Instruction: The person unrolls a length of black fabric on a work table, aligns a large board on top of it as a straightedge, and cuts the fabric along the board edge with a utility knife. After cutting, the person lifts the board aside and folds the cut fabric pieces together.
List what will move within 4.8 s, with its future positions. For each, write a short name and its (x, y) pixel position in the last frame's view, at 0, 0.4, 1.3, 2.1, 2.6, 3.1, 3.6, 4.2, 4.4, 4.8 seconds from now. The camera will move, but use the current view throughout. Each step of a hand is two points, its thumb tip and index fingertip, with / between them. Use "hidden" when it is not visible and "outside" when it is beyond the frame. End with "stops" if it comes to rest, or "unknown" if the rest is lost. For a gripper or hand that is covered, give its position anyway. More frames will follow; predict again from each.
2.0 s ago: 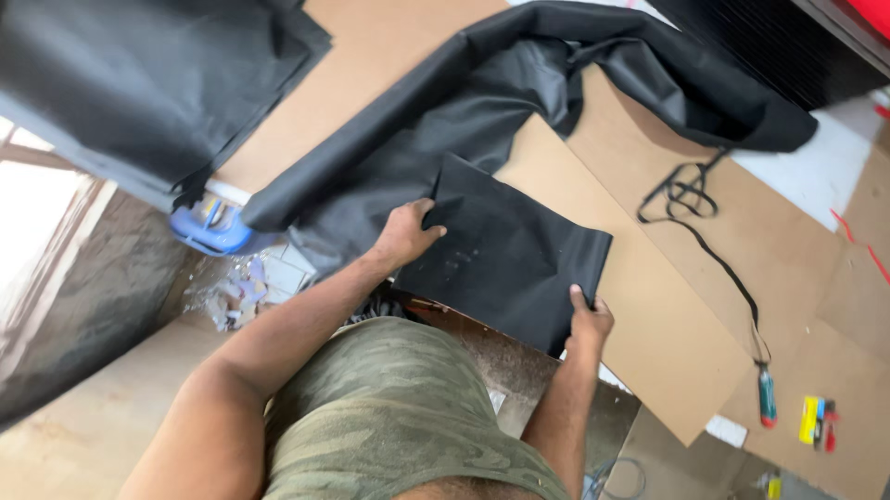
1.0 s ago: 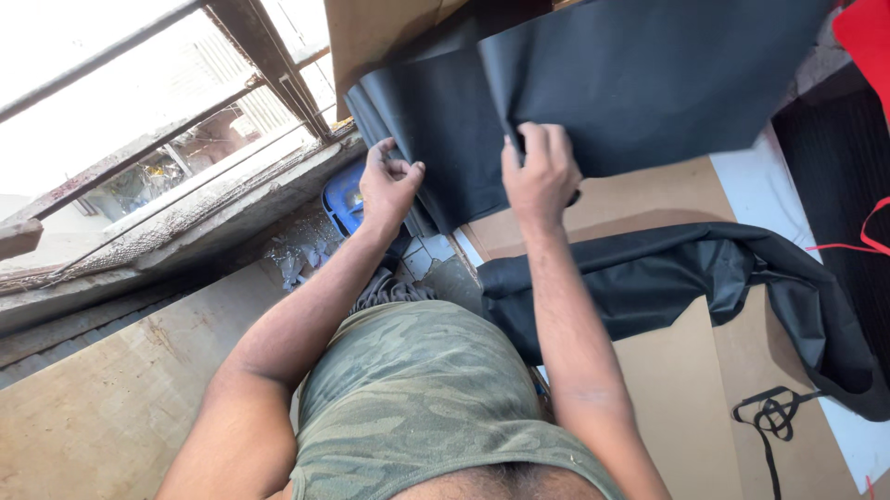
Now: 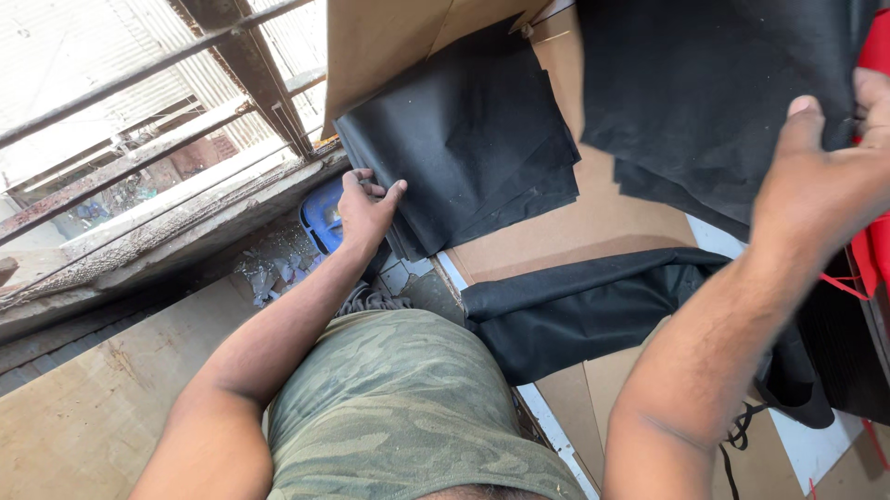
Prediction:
stack of black fabric pieces: (466, 146) (494, 117) (449, 103) (438, 116) (454, 108) (480, 112) (451, 96) (460, 99) (472, 96) (482, 104)
left hand: (401, 185)/(367, 173) (409, 176)/(403, 167) (394, 169)/(396, 155) (372, 144)/(366, 136) (366, 154)/(348, 158) (392, 114)/(400, 136) (349, 144)/(335, 140) (349, 123)/(334, 118) (345, 151)/(330, 149) (387, 131)/(376, 141)
right hand: (792, 130)/(836, 91) (453, 146)/(457, 119) (718, 1)/outside (520, 119)/(523, 120) (518, 87)/(523, 77) (427, 148)/(437, 130) (505, 94)/(512, 83) (495, 106)/(507, 95) (554, 105)/(564, 93) (394, 143)/(402, 142)

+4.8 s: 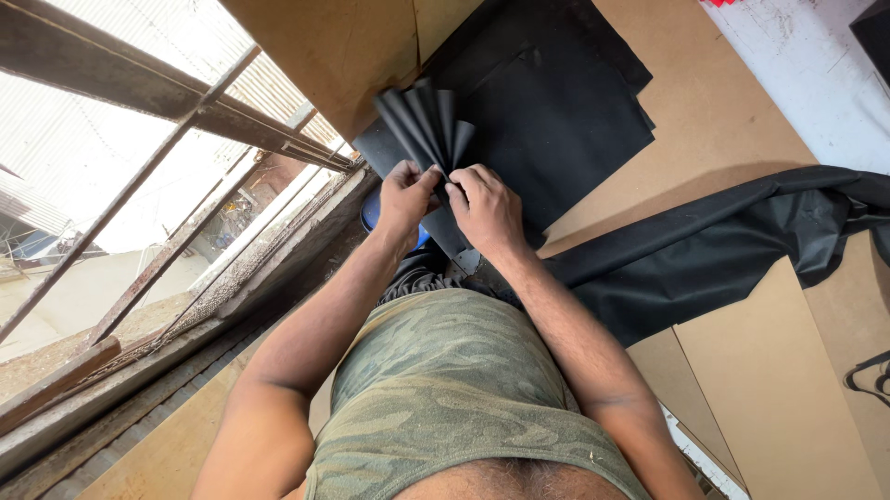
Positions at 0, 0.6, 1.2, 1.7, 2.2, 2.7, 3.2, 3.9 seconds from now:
stack of black fabric pieces: (528, 111) (522, 106) (523, 103) (517, 95) (522, 88) (518, 94) (503, 113) (518, 139)
roll of black fabric: (772, 215) (772, 215) (772, 215) (772, 215) (772, 215) (772, 215) (772, 215) (819, 247)
large rectangular brown board: (772, 389) (772, 389) (772, 389) (772, 389) (772, 389) (772, 389) (772, 389) (818, 441)
left hand: (438, 166)/(430, 177) (407, 191)/(395, 187) (428, 166)/(402, 158) (430, 157)/(429, 158) (432, 152)/(433, 159) (403, 165)/(412, 170) (355, 157)/(395, 159) (565, 265)/(563, 221)
right hand: (446, 183)/(454, 179) (563, 139)/(579, 109) (531, 140)/(545, 108) (564, 102)/(579, 70) (477, 154)/(486, 156) (515, 131)/(525, 140) (414, 234)/(418, 209) (736, 408)/(756, 422)

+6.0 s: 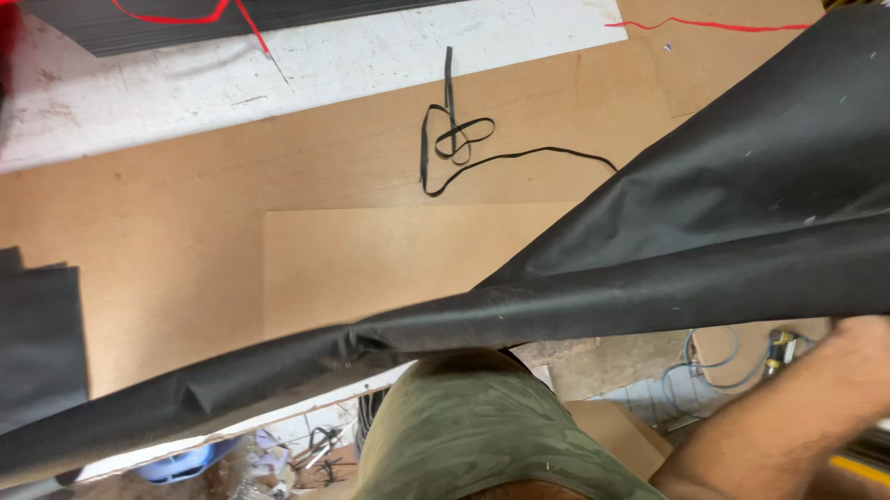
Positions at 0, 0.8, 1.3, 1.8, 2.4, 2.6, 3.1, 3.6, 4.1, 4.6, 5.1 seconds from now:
roll of black fabric: (487, 312) (393, 230) (367, 155) (383, 155) (383, 155) (383, 155) (383, 155) (444, 104) (416, 90) (405, 178) (600, 204)
large rectangular brown board: (417, 257) (417, 257) (417, 257) (467, 291) (449, 336) (454, 356) (476, 190) (472, 197) (472, 197) (472, 197) (443, 292)
teal utility knife: (691, 226) (691, 226) (691, 226) (691, 226) (691, 226) (691, 226) (713, 224) (735, 221) (735, 231) stops
right hand: outside (723, 108)/(728, 112) (518, 164)/(547, 128) (619, 259)/(652, 250) (668, 319)/(672, 338) (698, 338)/(684, 353) (685, 203)/(699, 190) (731, 223)/(751, 222) (692, 164)/(703, 170) (682, 243)/(693, 244) (647, 296)/(668, 256)

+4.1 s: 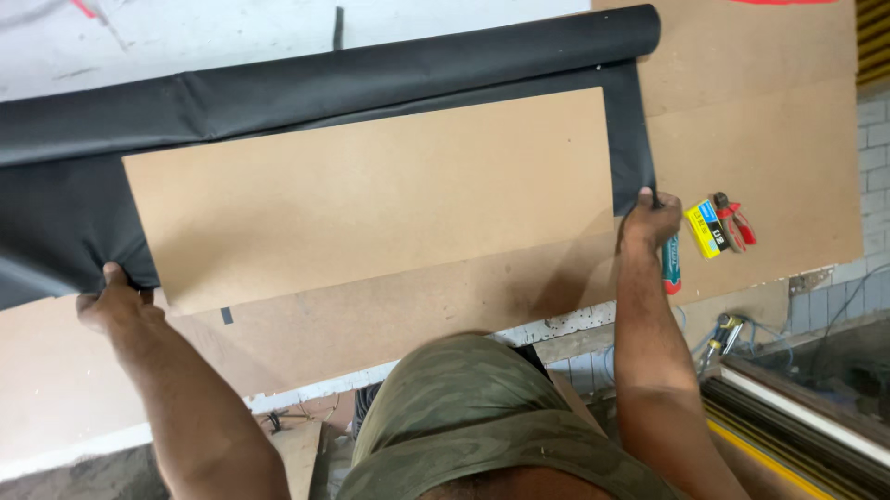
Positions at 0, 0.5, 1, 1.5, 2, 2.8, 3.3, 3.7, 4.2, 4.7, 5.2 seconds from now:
roll of black fabric: (243, 100) (182, 263) (388, 370) stops
large rectangular brown board: (382, 197) (382, 197) (345, 305) (350, 291) (378, 268) (383, 276) (381, 273) (387, 276) (394, 280) (397, 290) (393, 303)
left hand: (110, 268)/(98, 280) (96, 380)/(21, 420) (212, 418)/(134, 372) (222, 406)/(145, 361) (240, 398)/(177, 352) (255, 370)/(236, 389) (259, 369)/(247, 370) (263, 371)/(254, 368) (274, 379)/(261, 379) (277, 384)/(261, 387) (239, 385)/(209, 403)
right hand: (640, 181)/(652, 190) (613, 270)/(625, 272) (562, 329)/(591, 289) (575, 326)/(595, 281) (603, 298)/(618, 251) (613, 277)/(621, 249) (613, 247)/(623, 249) (615, 281)/(622, 264) (621, 302)/(626, 287) (623, 311)/(628, 296) (626, 303)/(636, 297)

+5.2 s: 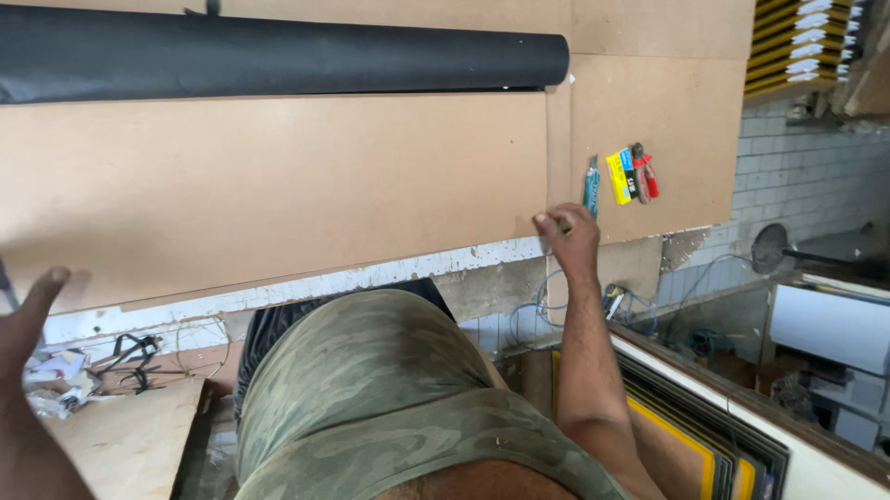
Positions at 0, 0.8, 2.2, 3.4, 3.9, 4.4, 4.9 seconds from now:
roll of black fabric: (209, 58) (53, 31) outside outside outside outside outside
large rectangular brown board: (278, 187) (278, 187) (305, 130) (283, 138) (274, 142) stops
teal utility knife: (591, 189) (591, 189) (591, 189) (618, 180) (559, 111) outside outside
left hand: (73, 262)/(26, 289) outside (27, 269)/outside (19, 279)/outside (184, 162)/(75, 118) (184, 166)/(63, 88) (133, 150)/(38, 77)
right hand: (542, 212)/(552, 206) outside (539, 198)/(547, 184) (565, 204)/(585, 192) (547, 102)/(553, 102) outside (41, 4)/outside

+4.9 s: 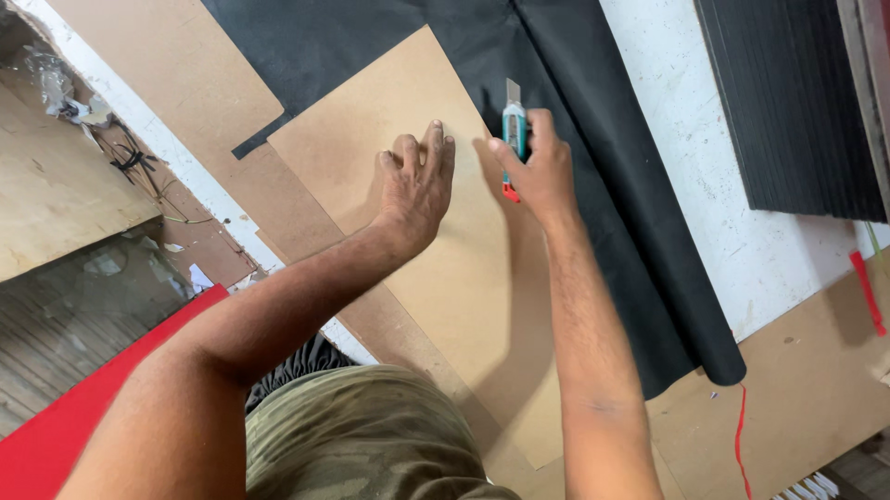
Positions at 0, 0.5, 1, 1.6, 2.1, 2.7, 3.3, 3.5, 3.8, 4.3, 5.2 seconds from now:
teal utility knife: (513, 139) (449, 45) (455, 57) (576, 272) (593, 300) (669, 437) (610, 493) (503, 494) (426, 466) (328, 415) (388, 26)
left hand: (422, 198)/(445, 134) (407, 195)/(446, 142) (407, 184)/(442, 135) (457, 249)/(466, 157) (525, 368)/(544, 300) (533, 374)/(550, 301) (532, 375)/(558, 308) (533, 374)/(553, 320) (490, 317)/(519, 291) (386, 126)/(427, 153) (416, 114)/(444, 153)
right hand: (500, 136)/(523, 116) (451, 56)/(447, 20) (455, 64)/(447, 31) (568, 265)/(563, 242) (579, 287)/(577, 268) (655, 427)/(653, 405) (598, 478)/(612, 470) (499, 478)/(508, 471) (423, 458)/(434, 454) (326, 403)/(342, 398) (380, 42)/(414, 47)

